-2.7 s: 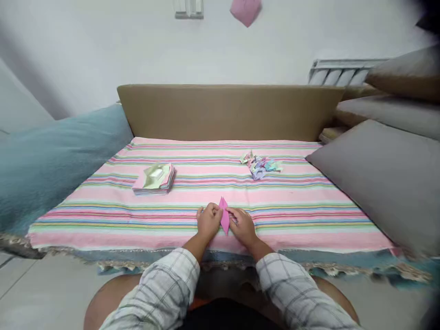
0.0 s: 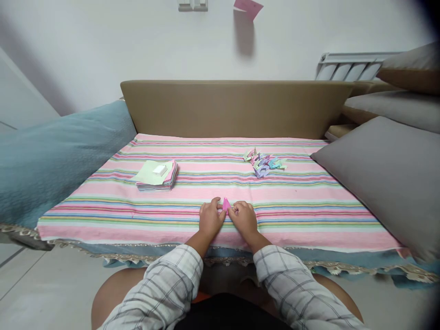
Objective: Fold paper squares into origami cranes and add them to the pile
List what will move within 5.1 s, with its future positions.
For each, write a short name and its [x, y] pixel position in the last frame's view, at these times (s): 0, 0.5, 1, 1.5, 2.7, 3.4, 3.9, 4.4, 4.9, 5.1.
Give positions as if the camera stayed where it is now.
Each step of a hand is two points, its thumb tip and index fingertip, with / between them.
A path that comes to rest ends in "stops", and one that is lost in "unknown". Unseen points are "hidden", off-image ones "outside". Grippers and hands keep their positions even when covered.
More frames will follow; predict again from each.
bright pink folded origami paper: [226, 205] [226, 205] [226, 205] [227, 207] [227, 207] [226, 195] [230, 186] [232, 190] [232, 192] [234, 193]
left hand: [224, 211]/[221, 198] [226, 211]/[229, 207] [226, 211]/[228, 207] [226, 211]/[227, 203] [225, 211]/[223, 209] [227, 198]/[221, 193] [232, 189]/[225, 186] [234, 194]/[228, 193] stops
right hand: [231, 208]/[233, 213] [232, 208]/[233, 214] [230, 210]/[228, 206] [231, 210]/[229, 208] [232, 210]/[230, 208] [229, 199]/[227, 196] [236, 188]/[235, 187] [239, 194]/[240, 194] [235, 196]/[233, 199] [238, 194]/[236, 199]

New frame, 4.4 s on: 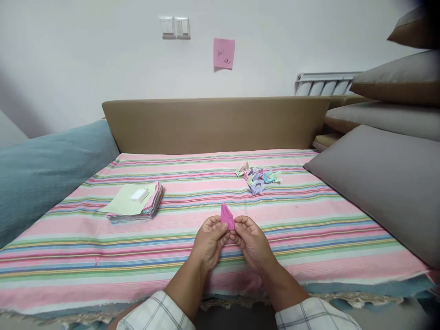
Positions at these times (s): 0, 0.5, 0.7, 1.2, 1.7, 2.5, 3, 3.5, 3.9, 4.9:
bright pink folded origami paper: [227, 217] [227, 219] [229, 221] [229, 224] [227, 226] [228, 227] [227, 227] [227, 225] [230, 227] [230, 231]
left hand: [229, 224]/[222, 221] [230, 228]/[220, 222] [227, 226]/[224, 221] [227, 231]/[226, 225] [230, 233]/[226, 225] [232, 233]/[226, 227] [231, 232]/[224, 227] stops
right hand: [235, 223]/[236, 222] [230, 226]/[228, 229] [234, 222]/[232, 228] [234, 225]/[232, 231] [229, 229]/[229, 231] [232, 231]/[230, 231] [234, 229]/[233, 231] [231, 230]/[229, 225] [233, 230]/[232, 229] [230, 234]/[228, 234]

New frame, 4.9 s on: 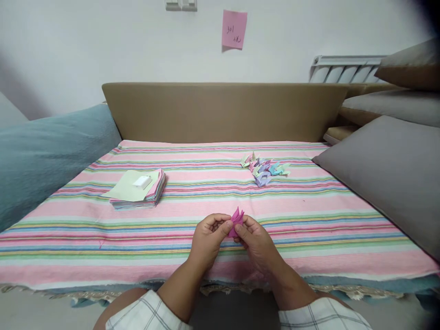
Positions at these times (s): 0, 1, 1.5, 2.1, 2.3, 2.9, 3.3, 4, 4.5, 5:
bright pink folded origami paper: [236, 221] [231, 235] [233, 235] [232, 231] [232, 231] [231, 233] [230, 234] [235, 231] [231, 231] [227, 237]
left hand: [233, 222]/[230, 220] [231, 224]/[227, 233] [231, 222]/[227, 234] [233, 228]/[228, 230] [231, 226]/[228, 232] [232, 225]/[226, 232] [237, 232]/[233, 234] [235, 234]/[233, 226] [229, 223]/[227, 226] [229, 220]/[223, 231]
right hand: [236, 224]/[232, 224] [231, 235]/[230, 237] [233, 235]/[230, 237] [231, 232]/[230, 236] [231, 231]/[230, 234] [232, 233]/[232, 236] [229, 234]/[230, 241] [233, 235]/[233, 236] [229, 237]/[227, 231] [223, 243]/[223, 252]

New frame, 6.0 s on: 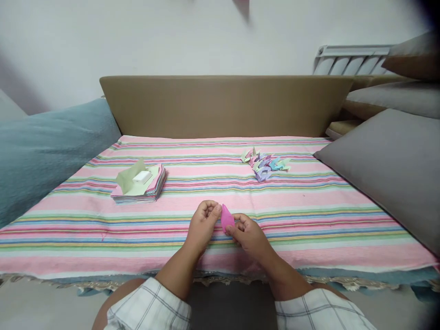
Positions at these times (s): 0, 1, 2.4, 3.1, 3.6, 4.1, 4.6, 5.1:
left hand: [221, 207]/[219, 207] [230, 246]/[240, 234] [233, 259]/[241, 237] [236, 258]/[240, 237] [237, 255]/[240, 240] [236, 257]/[240, 239] stops
right hand: [226, 225]/[227, 223] [246, 227]/[234, 227] [231, 233]/[223, 223] [230, 231]/[223, 221] [232, 214]/[228, 204] [233, 216]/[230, 205] [237, 227]/[226, 229] [236, 225]/[223, 226]

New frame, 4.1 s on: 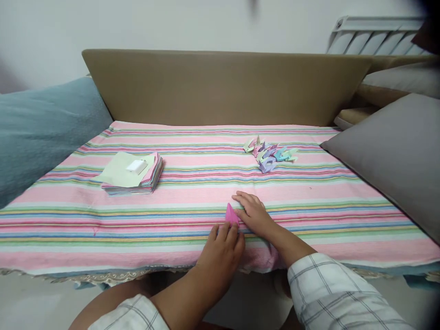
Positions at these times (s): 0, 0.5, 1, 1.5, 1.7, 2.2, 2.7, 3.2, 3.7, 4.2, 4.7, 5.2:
right hand: [235, 209]/[232, 197] [240, 221]/[228, 223] [239, 219]/[225, 220] [233, 221]/[223, 221] [238, 221]/[224, 221] [250, 218]/[236, 221] [248, 215]/[234, 213] [250, 218]/[232, 209] [243, 218]/[227, 211] [245, 214]/[228, 200] [244, 221]/[228, 215] [238, 215]/[226, 205]

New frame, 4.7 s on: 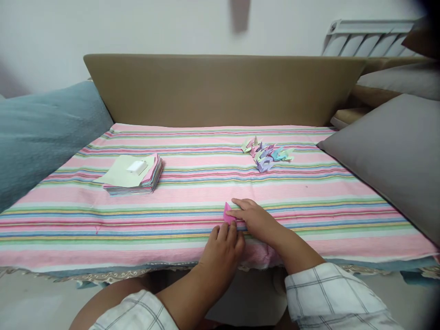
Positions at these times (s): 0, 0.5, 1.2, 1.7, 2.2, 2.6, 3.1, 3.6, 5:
left hand: [240, 248]/[241, 232] [239, 249]/[241, 232] [240, 249]/[241, 232] [240, 248]/[241, 232] [239, 248]/[241, 232] [239, 247]/[241, 233] [227, 222]/[228, 222] [224, 214]/[214, 214] [235, 247]/[241, 236]
right hand: [242, 219]/[226, 213] [236, 213]/[224, 203] [235, 218]/[223, 210] [248, 218]/[230, 213] [244, 216]/[228, 208] [239, 211]/[232, 211] [236, 217]/[224, 213] [231, 215]/[225, 211] [238, 220]/[227, 220]

